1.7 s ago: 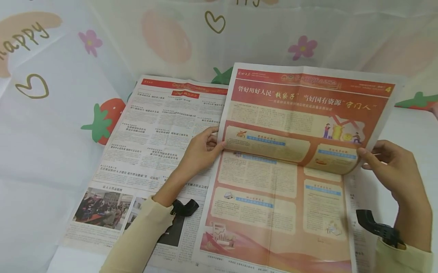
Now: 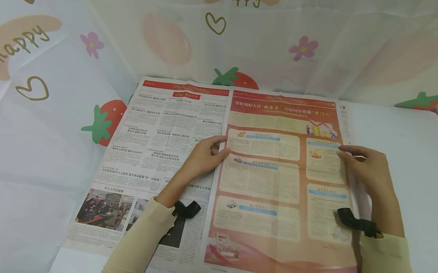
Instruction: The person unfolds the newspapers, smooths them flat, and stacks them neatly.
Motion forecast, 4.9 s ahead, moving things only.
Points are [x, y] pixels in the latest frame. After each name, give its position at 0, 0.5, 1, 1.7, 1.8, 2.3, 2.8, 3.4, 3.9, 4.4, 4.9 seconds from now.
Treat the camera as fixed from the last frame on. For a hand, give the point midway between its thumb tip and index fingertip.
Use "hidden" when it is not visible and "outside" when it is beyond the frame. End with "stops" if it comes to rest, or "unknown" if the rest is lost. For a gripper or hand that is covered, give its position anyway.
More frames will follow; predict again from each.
newspaper with red-orange back page: [283, 171] [283, 171] [282, 171] [282, 171] [282, 171] [288, 171] [292, 171] [266, 176] [250, 172] [250, 172] [245, 172]
left hand: [226, 145] [226, 151] [227, 153] [224, 148] [225, 146] [233, 147] [242, 153] [231, 153] [200, 148] [179, 145] [152, 142]
right hand: [330, 148] [326, 152] [285, 157] [235, 159] [232, 158] [234, 151] [241, 148] [253, 150] [288, 149] [310, 154] [330, 156]

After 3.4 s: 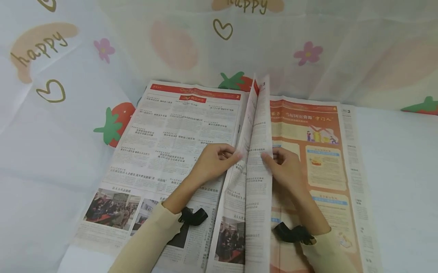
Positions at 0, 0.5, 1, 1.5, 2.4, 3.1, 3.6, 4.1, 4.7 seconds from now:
newspaper with red-orange back page: [270, 178] [254, 174] [254, 174] [249, 174] [251, 175] [249, 176] stops
left hand: [236, 155] [206, 150] [185, 147] [159, 144] [140, 141] [140, 145] [139, 145] [139, 146] [136, 156]
right hand: [257, 152] [292, 153] [314, 158] [334, 161] [363, 170] stops

